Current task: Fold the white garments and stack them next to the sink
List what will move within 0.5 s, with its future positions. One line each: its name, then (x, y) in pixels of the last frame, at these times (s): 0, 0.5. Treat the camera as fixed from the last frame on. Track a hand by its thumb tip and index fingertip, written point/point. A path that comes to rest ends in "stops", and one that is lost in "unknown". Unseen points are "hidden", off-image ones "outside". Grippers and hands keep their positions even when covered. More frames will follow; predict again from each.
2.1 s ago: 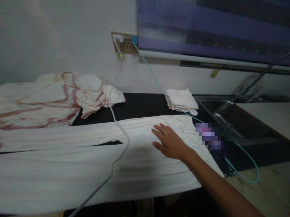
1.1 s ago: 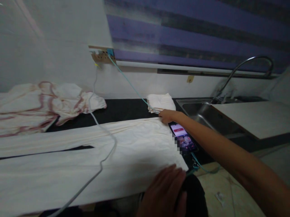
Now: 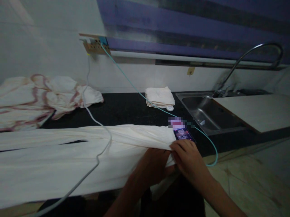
left hand: (174, 167)/(173, 155) (163, 172)/(165, 151)
right hand: (176, 151)/(170, 150) (171, 141)/(169, 141)

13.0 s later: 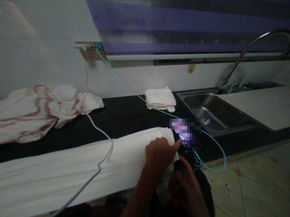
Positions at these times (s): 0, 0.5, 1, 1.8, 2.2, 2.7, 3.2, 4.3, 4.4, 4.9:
white trousers: (93, 170) (97, 168) (94, 169) (80, 173) (60, 178) (63, 177) (90, 170) (99, 166) stops
left hand: (174, 146)/(167, 144) (173, 142)/(169, 146) (145, 142)/(145, 144) (103, 154)/(101, 154) unknown
right hand: (177, 169)/(178, 158) (174, 171)/(172, 158) (164, 152)/(165, 132) (136, 172)/(133, 153) (113, 179)/(114, 156) (105, 159)/(110, 142) (139, 156)/(142, 138) (174, 168)/(173, 155) (173, 169)/(172, 155) (169, 170)/(170, 153)

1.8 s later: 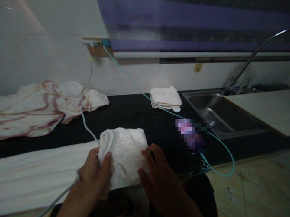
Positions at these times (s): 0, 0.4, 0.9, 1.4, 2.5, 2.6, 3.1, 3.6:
white trousers: (86, 169) (69, 173) (71, 172) (96, 166) (106, 164) stops
right hand: (142, 172)/(140, 152) (120, 177)/(121, 155) (111, 157)/(116, 140) (145, 155)/(148, 137) (181, 170)/(179, 157) (180, 171)/(178, 156) (176, 172)/(176, 154) (165, 189)/(176, 155)

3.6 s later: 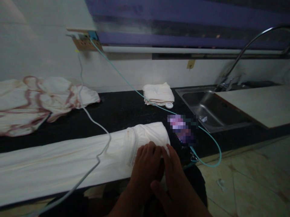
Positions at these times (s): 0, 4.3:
white trousers: (93, 162) (84, 161)
right hand: (154, 182)/(164, 149) (103, 156)/(110, 139)

